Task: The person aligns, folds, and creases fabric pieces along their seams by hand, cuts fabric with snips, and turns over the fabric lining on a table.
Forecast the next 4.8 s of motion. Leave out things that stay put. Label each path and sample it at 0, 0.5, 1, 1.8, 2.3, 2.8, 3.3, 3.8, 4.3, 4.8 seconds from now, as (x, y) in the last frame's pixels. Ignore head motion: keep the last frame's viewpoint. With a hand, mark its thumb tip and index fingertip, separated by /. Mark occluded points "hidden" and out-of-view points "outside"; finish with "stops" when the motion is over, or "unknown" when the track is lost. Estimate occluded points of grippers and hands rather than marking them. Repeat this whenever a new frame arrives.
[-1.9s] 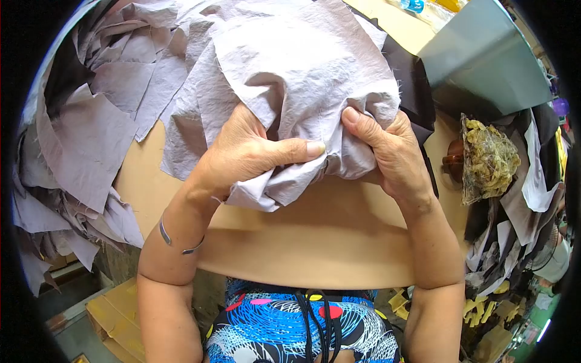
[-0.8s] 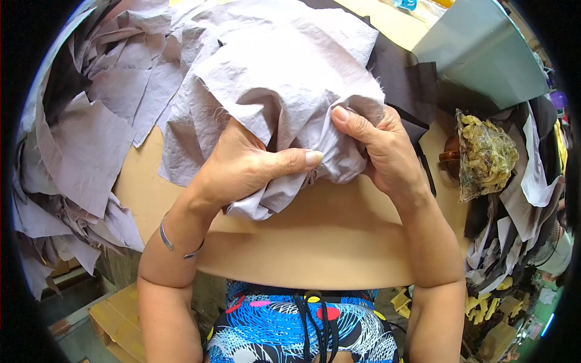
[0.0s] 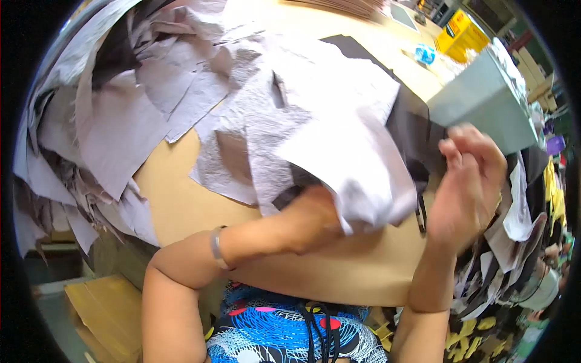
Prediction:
lavender zippered fabric piece with dark lining: (318, 136) (308, 153) (320, 147) (336, 186) (346, 166) (336, 171) (338, 195) (292, 205) (299, 120) (265, 146)
left hand: (344, 232)/(355, 215) (336, 261)/(351, 247) (256, 205)/(287, 165) (164, 93)/(175, 72) (291, 180)/(281, 153) (287, 155)/(297, 120) (223, 123)/(224, 95) (231, 223)/(227, 210) (169, 148)/(196, 128) (235, 187)/(253, 160)

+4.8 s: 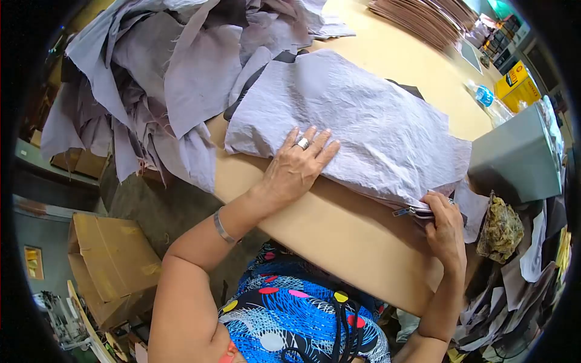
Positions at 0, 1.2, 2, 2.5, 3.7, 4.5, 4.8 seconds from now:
lavender zippered fabric piece with dark lining: (350, 132) (376, 135) (383, 134) (388, 131) (426, 130) (387, 120) (379, 121)
left hand: (312, 160)/(336, 141) (350, 118)/(355, 112) (345, 119)/(359, 107) (298, 50)/(298, 49) (441, 181)/(470, 189) (413, 172)/(416, 167) (388, 206)/(400, 205)
right hand: (431, 221)/(425, 201) (430, 221)/(425, 204) (430, 221)/(426, 206) (430, 219)/(426, 207) (375, 154)/(375, 142) (378, 287)/(374, 260) (396, 198)/(386, 185)

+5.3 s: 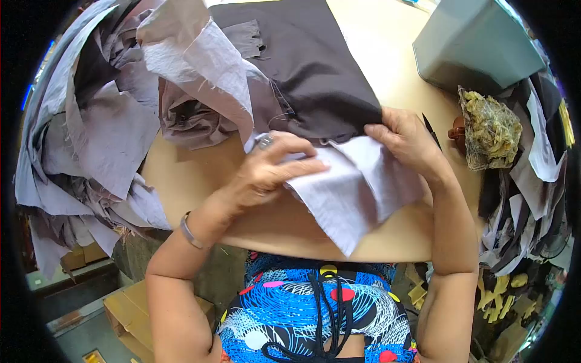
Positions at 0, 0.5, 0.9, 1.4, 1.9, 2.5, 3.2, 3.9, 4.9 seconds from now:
lavender zippered fabric piece with dark lining: (290, 104) (296, 106) (302, 107) (281, 108) (297, 122) (312, 130) (313, 134) stops
left hand: (300, 181)/(323, 169) (307, 163)/(317, 136) (343, 205)/(353, 184) (308, 186)/(303, 174) (331, 222)/(345, 208) (347, 222)/(358, 212) (351, 217)/(357, 212) (351, 220)/(354, 215) (349, 219)/(346, 217)
right hand: (367, 128)/(366, 125) (357, 123)/(372, 125) (350, 115)/(360, 114) (358, 116)/(368, 115) (365, 132)/(370, 105) (368, 224)/(374, 217) (373, 219)/(373, 214) (370, 215)/(374, 211) (361, 205)/(370, 202)

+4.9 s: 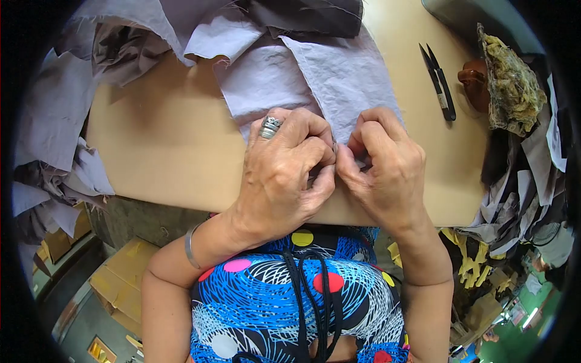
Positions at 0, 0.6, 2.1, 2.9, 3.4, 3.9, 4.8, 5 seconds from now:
lavender zippered fabric piece with dark lining: (272, 50) (272, 53) (273, 53) (268, 53) (271, 44) (274, 51) (257, 57) (249, 50)
black thread snips: (438, 83) (438, 83) (435, 79) (344, 150) (367, 174) (379, 160) (306, 31) outside
left hand: (324, 167)/(321, 165) (323, 173)/(319, 171) (307, 180)/(343, 154) (286, 144)/(336, 102) (290, 155)/(342, 131) (325, 207)/(348, 184) (335, 214)/(354, 189) (335, 211)/(355, 189)
right hand: (342, 148)/(356, 145) (347, 170)/(359, 162) (433, 95)/(444, 73) (369, 167)/(355, 142) (386, 185)/(373, 165) (377, 171)/(383, 158) (302, 39)/(316, 31) (288, 3)/outside

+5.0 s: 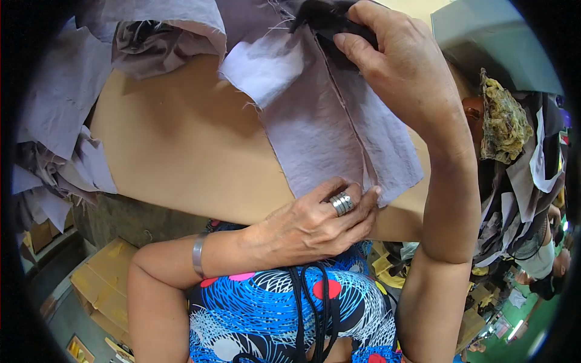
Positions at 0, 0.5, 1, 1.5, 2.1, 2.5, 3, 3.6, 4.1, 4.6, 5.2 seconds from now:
lavender zippered fabric piece with dark lining: (295, 73) (300, 64) (311, 54) (313, 57) (312, 62) (318, 63) (323, 58) (320, 62) (321, 58) stops
black thread snips: (343, 25) (429, 77) (433, 96) stops
left hand: (348, 226)/(367, 207) (315, 185)/(333, 165) (321, 139)/(345, 123) (334, 183)/(362, 172) (343, 194)/(365, 184) (337, 162)/(359, 154) (337, 165)/(359, 157) (344, 176)/(356, 170) (337, 156)/(357, 146) (345, 176)/(359, 168) (333, 153)/(358, 140)
right hand: (342, 38)/(354, 33) (428, 87)/(435, 63) (390, 85)/(403, 41) (385, 94)/(386, 56) (390, 92)/(381, 61) (392, 92)/(381, 65) (392, 89)/(383, 58) (396, 86)/(382, 58) (394, 84)/(384, 52) (394, 90)/(383, 58) (392, 81)/(381, 52)

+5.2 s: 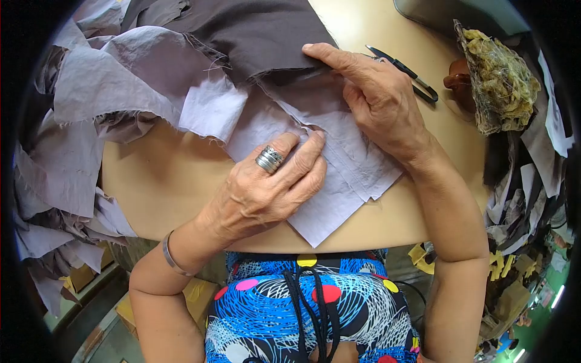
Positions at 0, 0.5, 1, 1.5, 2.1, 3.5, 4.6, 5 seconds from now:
lavender zippered fabric piece with dark lining: (252, 83) (251, 84) (253, 83) (247, 81) (249, 93) (257, 105) (256, 107) (262, 104)
left hand: (298, 173)/(317, 155) (297, 172)/(310, 155) (307, 186)/(321, 178) (292, 166)/(304, 153) (298, 186)/(314, 169) (301, 197)/(315, 184) (292, 194)/(311, 169) (294, 190)/(312, 169)
right hand: (342, 75)/(312, 49) (352, 76)/(314, 46) (348, 78)/(316, 47) (347, 67)/(316, 29) (342, 84)/(307, 36) (355, 91)/(302, 43) (366, 98)/(306, 45) (369, 97)/(314, 37)

